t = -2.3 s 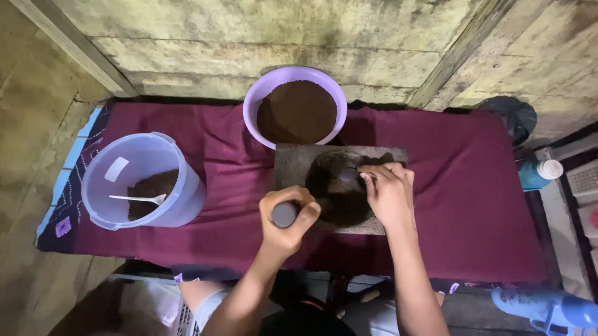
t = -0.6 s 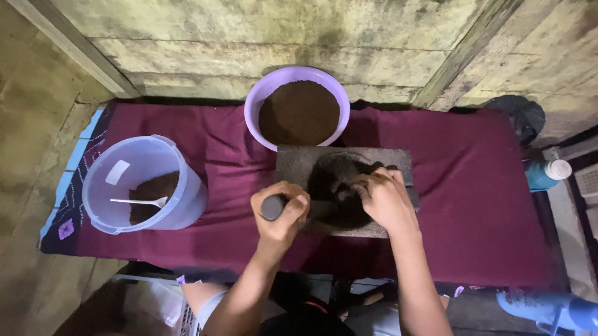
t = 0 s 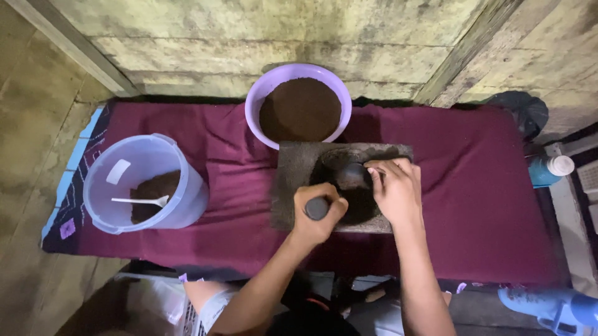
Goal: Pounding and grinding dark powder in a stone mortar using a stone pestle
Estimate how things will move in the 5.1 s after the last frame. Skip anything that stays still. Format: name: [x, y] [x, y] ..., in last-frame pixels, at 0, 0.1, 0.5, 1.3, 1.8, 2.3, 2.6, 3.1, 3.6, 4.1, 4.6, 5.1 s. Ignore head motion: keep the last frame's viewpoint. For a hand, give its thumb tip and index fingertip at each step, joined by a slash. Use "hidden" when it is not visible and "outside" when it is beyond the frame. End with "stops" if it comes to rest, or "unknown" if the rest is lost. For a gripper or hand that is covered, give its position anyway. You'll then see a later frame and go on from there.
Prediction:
dark stone pestle: [318, 207] [312, 202] [312, 199] [302, 202] [292, 199] [327, 207] [289, 199] [315, 209] [301, 219] [290, 221] [311, 204] [293, 219]
metal spoon: [361, 170] [362, 169] [362, 168] [358, 174] [363, 172] [364, 171] [363, 187] [362, 170] [355, 181] [359, 174] [359, 179] [352, 187]
left hand: [347, 197]/[336, 215] [341, 194]/[330, 211] [340, 190]/[332, 206] [330, 190]/[322, 210] [323, 189]/[313, 213] [352, 198]/[340, 215] [317, 187]/[308, 210] [342, 197]/[333, 213] [330, 205]/[320, 226] [322, 207]/[312, 227] [338, 193]/[329, 212] [326, 203]/[311, 227]
right hand: [370, 171]/[366, 170] [371, 171]/[367, 169] [373, 171]/[367, 170] [368, 174]/[366, 174] [374, 171]/[370, 171] [377, 167]/[375, 170] [368, 179]/[373, 181] [369, 171]/[366, 168] [363, 184]/[362, 184] [368, 173]/[367, 175] [368, 180]/[367, 181] [364, 186]/[362, 188]

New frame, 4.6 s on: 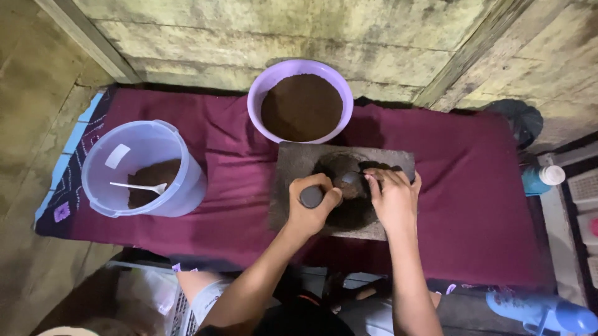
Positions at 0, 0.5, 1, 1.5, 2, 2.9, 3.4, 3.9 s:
dark stone pestle: [312, 196] [295, 208] [289, 212] [299, 197] [301, 210] [313, 197] [311, 207] [300, 217]
left hand: [340, 186]/[330, 204] [328, 195]/[313, 217] [325, 202]/[313, 223] [327, 186]/[320, 204] [331, 196]/[323, 214] [340, 187]/[331, 204] [338, 193]/[329, 211] [332, 210]/[321, 228]

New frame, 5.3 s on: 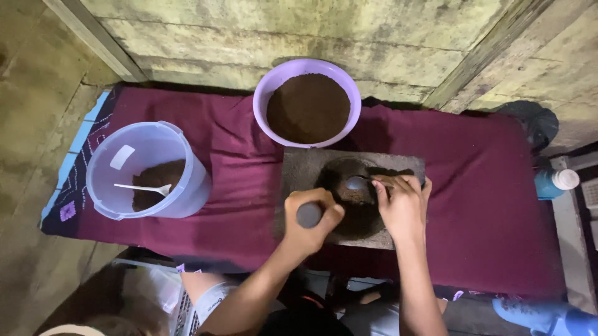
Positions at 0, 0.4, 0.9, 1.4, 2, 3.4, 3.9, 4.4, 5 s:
dark stone pestle: [310, 215] [297, 235] [325, 228] [313, 197] [312, 225] [326, 211] [310, 198] [308, 217] [317, 222]
left hand: [341, 203]/[330, 221] [334, 223]/[322, 241] [352, 210]/[340, 233] [336, 186]/[333, 202] [343, 209]/[332, 228] [355, 201]/[338, 218] [335, 187]/[328, 205] [337, 201]/[328, 221] [345, 211]/[334, 225]
right hand: [375, 182]/[377, 185] [377, 178]/[378, 180] [374, 177]/[371, 178] [375, 179]/[375, 179] [368, 189]/[365, 190] [373, 177]/[371, 177] [375, 182]/[375, 182] [370, 180]/[369, 180] [374, 175]/[375, 178]

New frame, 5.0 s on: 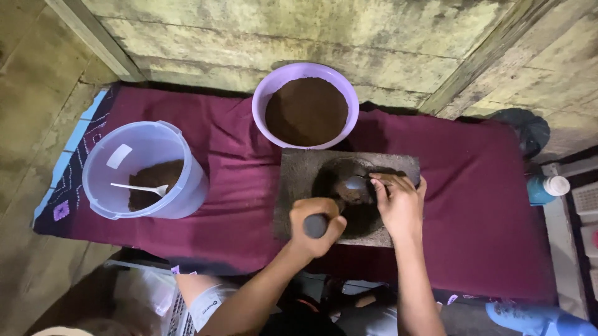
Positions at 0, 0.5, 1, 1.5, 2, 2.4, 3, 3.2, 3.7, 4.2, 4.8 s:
dark stone pestle: [316, 225] [298, 226] [291, 226] [308, 225] [318, 230] [308, 228] [304, 232] [303, 217] [310, 211] [321, 226] [324, 222]
left hand: [344, 214]/[333, 228] [331, 217]/[320, 234] [325, 212]/[309, 233] [339, 211]/[326, 232] [344, 215]/[333, 234] [338, 213]/[327, 233] [335, 218]/[326, 233] [331, 204]/[323, 222] [337, 199]/[330, 215] [347, 208]/[338, 228] [349, 211]/[340, 226]

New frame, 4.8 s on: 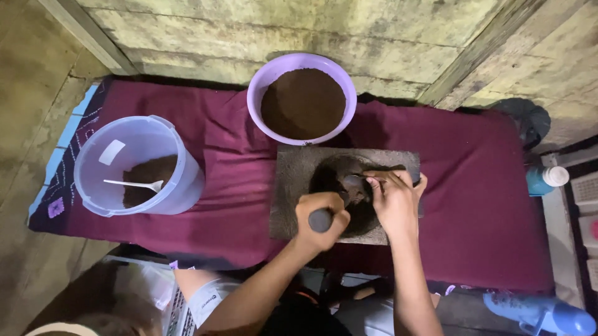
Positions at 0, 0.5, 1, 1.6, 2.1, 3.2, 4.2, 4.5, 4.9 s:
dark stone pestle: [320, 219] [316, 227] [295, 208] [306, 219] [300, 226] [301, 218] [314, 230] [308, 217] [288, 222]
left hand: [347, 208]/[337, 223] [348, 219]/[333, 234] [329, 201]/[318, 220] [339, 205]/[325, 224] [334, 211]/[318, 232] [334, 208]/[319, 226] [342, 217]/[326, 236] [335, 201]/[327, 220] [324, 207]/[306, 231]
right hand: [367, 178]/[370, 184] [367, 173]/[370, 178] [368, 174]/[371, 177] [364, 178]/[365, 181] [375, 173]/[372, 173] [376, 171]/[373, 171] [367, 167]/[370, 171] [370, 172]/[372, 173] [365, 175]/[367, 177]

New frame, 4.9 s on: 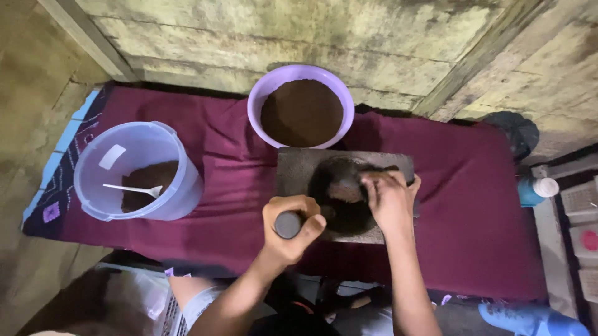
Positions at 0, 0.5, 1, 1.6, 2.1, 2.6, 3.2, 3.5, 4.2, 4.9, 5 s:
dark stone pestle: [289, 224] [305, 219] [312, 209] [306, 219] [328, 213] [328, 208] [320, 210] [310, 212] [317, 215] [325, 219] [320, 222]
left hand: [324, 209]/[306, 233] [339, 210]/[322, 228] [341, 201]/[327, 218] [340, 211]/[326, 225] [352, 207]/[338, 219] [352, 202]/[338, 216] [347, 204]/[332, 219] [339, 203]/[324, 220] [340, 201]/[328, 221] [350, 209]/[336, 224] [347, 208]/[330, 227]
right hand: [363, 180]/[364, 182] [369, 176]/[367, 178] [370, 172]/[370, 172] [371, 168]/[372, 169] [370, 171]/[372, 171] [371, 171]/[373, 171] [368, 169]/[369, 171] [358, 186]/[359, 185] [362, 178]/[365, 179] [366, 174]/[368, 174] [366, 173]/[369, 174]

